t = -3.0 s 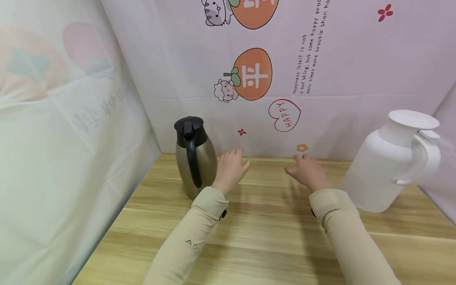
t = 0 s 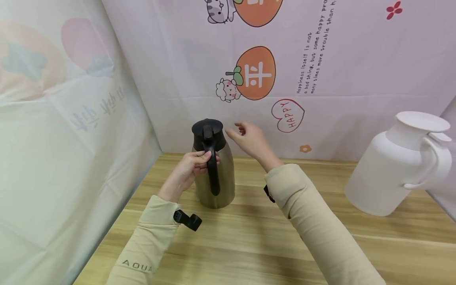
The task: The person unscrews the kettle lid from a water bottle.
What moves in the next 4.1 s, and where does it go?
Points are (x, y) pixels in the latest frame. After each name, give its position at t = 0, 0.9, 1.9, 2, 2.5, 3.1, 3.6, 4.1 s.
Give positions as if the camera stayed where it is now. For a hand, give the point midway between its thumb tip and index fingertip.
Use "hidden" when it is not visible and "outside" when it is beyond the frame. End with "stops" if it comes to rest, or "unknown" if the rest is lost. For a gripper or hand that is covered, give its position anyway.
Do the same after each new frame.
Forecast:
stainless steel kettle with black handle: (214, 169) (237, 173) stops
black kettle lid: (207, 127) (233, 129) stops
left hand: (219, 153) (243, 159) (248, 159) (248, 158) (250, 161) stops

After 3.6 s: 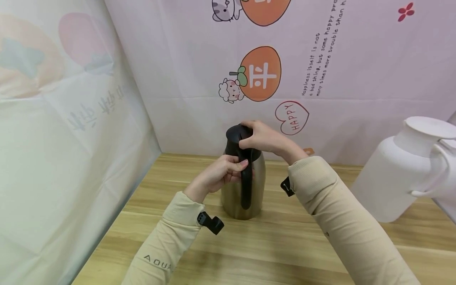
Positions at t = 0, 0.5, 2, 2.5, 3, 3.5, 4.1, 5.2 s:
left hand: (255, 166) (255, 166) (256, 165) (256, 165) (256, 165) (247, 164) stops
right hand: (245, 133) (245, 133) (232, 133) (232, 134) (232, 138) (231, 135) (246, 134) (233, 131)

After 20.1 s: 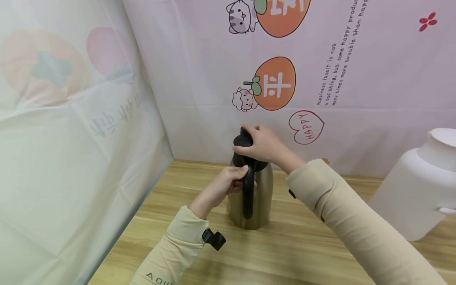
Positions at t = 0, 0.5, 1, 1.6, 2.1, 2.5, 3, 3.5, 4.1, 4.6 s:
right hand: (244, 138) (247, 141) (246, 141) (244, 141) (240, 143) (238, 133) (237, 141) (244, 147) (243, 142) (243, 142)

